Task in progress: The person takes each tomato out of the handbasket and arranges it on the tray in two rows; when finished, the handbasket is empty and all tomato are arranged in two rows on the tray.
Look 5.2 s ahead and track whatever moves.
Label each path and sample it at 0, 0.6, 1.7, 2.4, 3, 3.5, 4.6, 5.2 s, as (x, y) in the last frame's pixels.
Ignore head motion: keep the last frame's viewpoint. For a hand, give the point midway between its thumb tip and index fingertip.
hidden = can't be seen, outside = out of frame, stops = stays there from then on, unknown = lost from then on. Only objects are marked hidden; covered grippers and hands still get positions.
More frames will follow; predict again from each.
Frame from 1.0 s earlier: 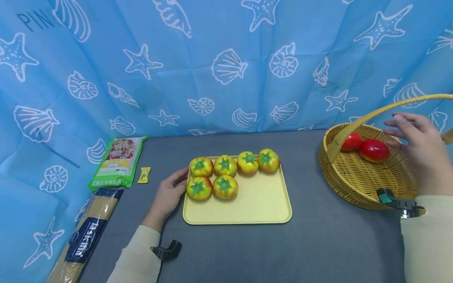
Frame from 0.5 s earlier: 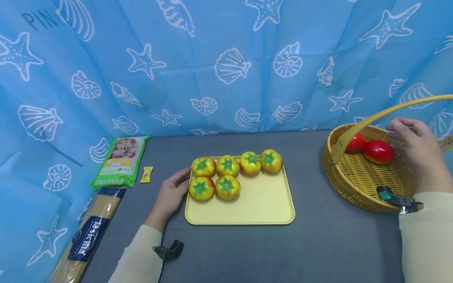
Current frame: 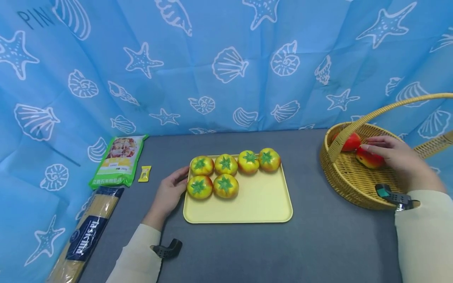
red and yellow tomato: (370, 156) (371, 154) (390, 137) (397, 141) (371, 147) (326, 154) (260, 181) (254, 184)
right hand: (368, 141) (370, 146) (395, 127) (409, 134) (382, 145) (334, 158) (264, 183) (258, 187)

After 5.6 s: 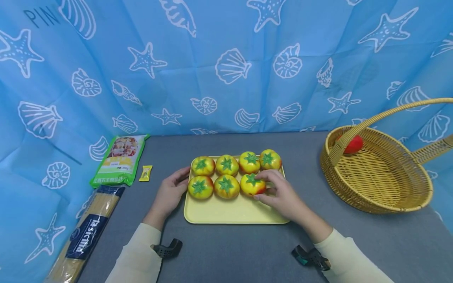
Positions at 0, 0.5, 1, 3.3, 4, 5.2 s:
right hand: (259, 189) (260, 185) (268, 178) (399, 139) (399, 126) (369, 127)

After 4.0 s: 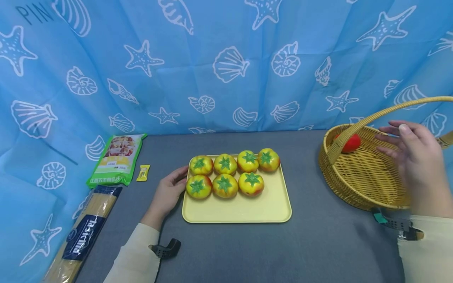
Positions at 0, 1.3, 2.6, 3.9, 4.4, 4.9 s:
red and yellow tomato: (350, 142) (350, 142) (351, 140) (388, 143) (383, 148) (385, 145)
right hand: (397, 125) (367, 126) (351, 138) (384, 133) (381, 139) (391, 140)

